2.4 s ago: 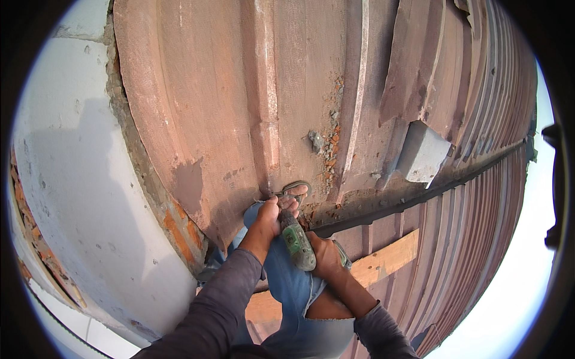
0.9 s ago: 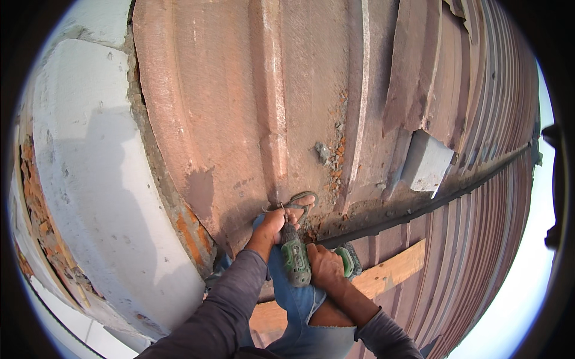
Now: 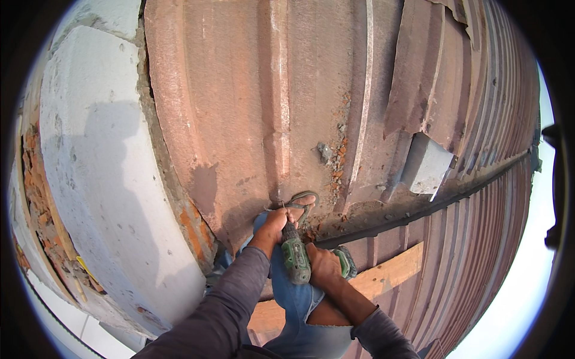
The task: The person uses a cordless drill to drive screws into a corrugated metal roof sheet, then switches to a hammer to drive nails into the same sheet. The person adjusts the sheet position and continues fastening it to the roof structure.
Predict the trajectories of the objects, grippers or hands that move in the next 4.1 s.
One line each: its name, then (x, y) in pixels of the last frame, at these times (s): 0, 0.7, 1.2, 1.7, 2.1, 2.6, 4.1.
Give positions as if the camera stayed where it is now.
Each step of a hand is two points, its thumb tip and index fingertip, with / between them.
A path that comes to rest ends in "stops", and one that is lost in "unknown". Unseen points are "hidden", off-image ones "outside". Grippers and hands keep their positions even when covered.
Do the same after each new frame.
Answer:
left hand: (287, 209)/(290, 212) (287, 210)/(290, 211) (286, 211)/(290, 215) (286, 211)/(292, 212) (286, 208)/(290, 212) (291, 209)/(295, 212) (297, 226)/(298, 225)

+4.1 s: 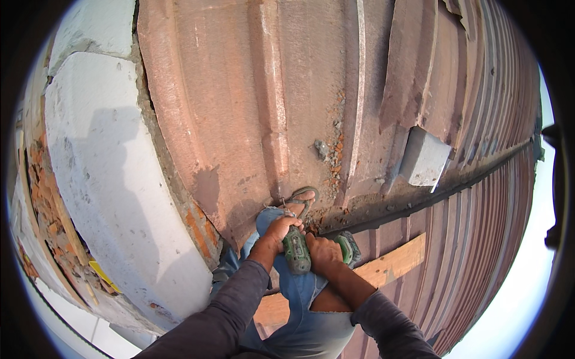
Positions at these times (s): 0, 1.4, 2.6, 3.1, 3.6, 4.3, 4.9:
green cordless drill: (300, 250) (298, 244) (293, 243) (286, 241) (272, 245) (275, 249) (292, 246)
left hand: (298, 221)/(299, 220) (297, 212)/(300, 214) (294, 221)/(295, 224) (286, 217)/(290, 223) (274, 221)/(281, 225) (280, 225)/(286, 229) (294, 222)/(296, 225)
right hand: (310, 252)/(311, 243) (306, 246)/(310, 237) (302, 247)/(307, 237) (297, 242)/(302, 235) (286, 243)/(290, 239) (289, 247)/(293, 242) (305, 245)/(307, 238)

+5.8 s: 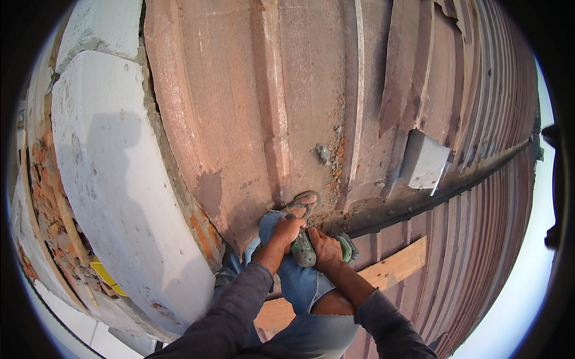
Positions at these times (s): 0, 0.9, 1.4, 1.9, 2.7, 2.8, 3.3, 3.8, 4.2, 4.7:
green cordless drill: (305, 249) (303, 244) (300, 244) (299, 242) (298, 241) (298, 241) (298, 242) (301, 239) (301, 239) (335, 229)
left hand: (302, 221)/(302, 224) (300, 221)/(295, 215) (297, 219)/(296, 214) (298, 215)/(295, 211) (295, 211)/(297, 213) (295, 211)/(296, 213) (296, 211)/(296, 213) (289, 210)/(288, 212) (289, 281)/(271, 260) (118, 225)/(70, 193)
right hand: (308, 251)/(310, 232) (311, 243)/(309, 231) (310, 238)/(309, 232) (309, 237)/(308, 230) (307, 236)/(306, 227) (307, 237)/(306, 227) (307, 237)/(304, 224) (308, 231)/(303, 218) (304, 227)/(300, 214) (296, 227)/(293, 221)

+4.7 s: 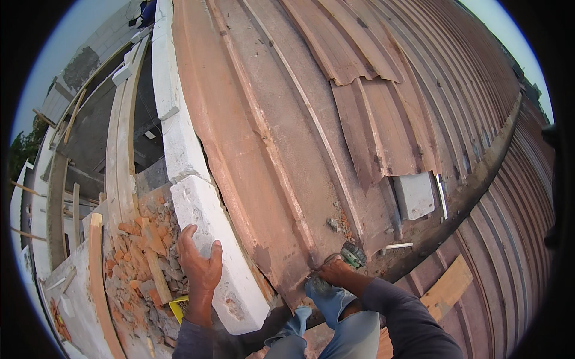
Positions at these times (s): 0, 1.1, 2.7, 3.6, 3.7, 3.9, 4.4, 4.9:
green cordless drill: (346, 260) (354, 165) stops
left hand: (218, 245)/(195, 229) (213, 219)/(183, 205) (237, 264)/(192, 267) (171, 355)/(172, 345) outside/(202, 350) (254, 356)/(252, 348) outside unknown
right hand: (328, 278)/(325, 275) (360, 172)/(355, 158) (411, 247)/(407, 238) (278, 358)/(279, 333) (297, 336)/(304, 314) (339, 324)/(344, 316) outside unknown

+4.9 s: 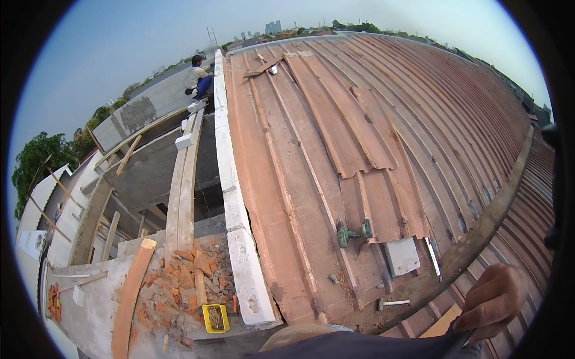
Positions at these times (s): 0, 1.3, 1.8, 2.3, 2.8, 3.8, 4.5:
reddish corrugated metal roof sheet: (283, 197) (283, 197) (283, 197) (283, 197) (283, 197) (296, 245) (297, 237)
left hand: outside outside outside outside (223, 326)/(223, 325) (254, 287)/(234, 272) (256, 286)/(234, 270)
right hand: (456, 339)/(449, 322) outside outside outside (329, 318)/(326, 309) (291, 330)/(294, 328) (319, 321)/(321, 323)

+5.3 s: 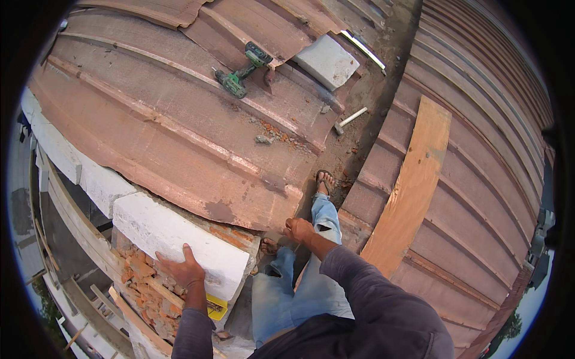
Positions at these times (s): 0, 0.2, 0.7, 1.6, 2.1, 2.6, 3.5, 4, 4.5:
white-handled hammer: (349, 119) (349, 119) (356, 114) (368, 212) (355, 275) hidden hidden (345, 299) (338, 328)
yellow plastic tub of nails: (214, 307) (214, 307) (214, 307) (214, 307) (214, 307) (210, 300) (202, 356) outside hidden
left hand: (184, 246)/(155, 254) (180, 258)/(152, 262) (161, 282)/(141, 282) (192, 251)/(165, 259) (200, 314)/(200, 312) (217, 303)/(212, 304) (210, 348)/(211, 344) (209, 295)/(202, 292) (212, 287)/(207, 282)
right hand: (287, 229)/(292, 226) (324, 197)/(328, 198) (350, 124)/(347, 120) (361, 222)/(360, 218) (336, 288)/(340, 288) (336, 293)/(342, 291) (356, 294)/(365, 288) (346, 311)/(355, 308) (330, 338)/(334, 338)

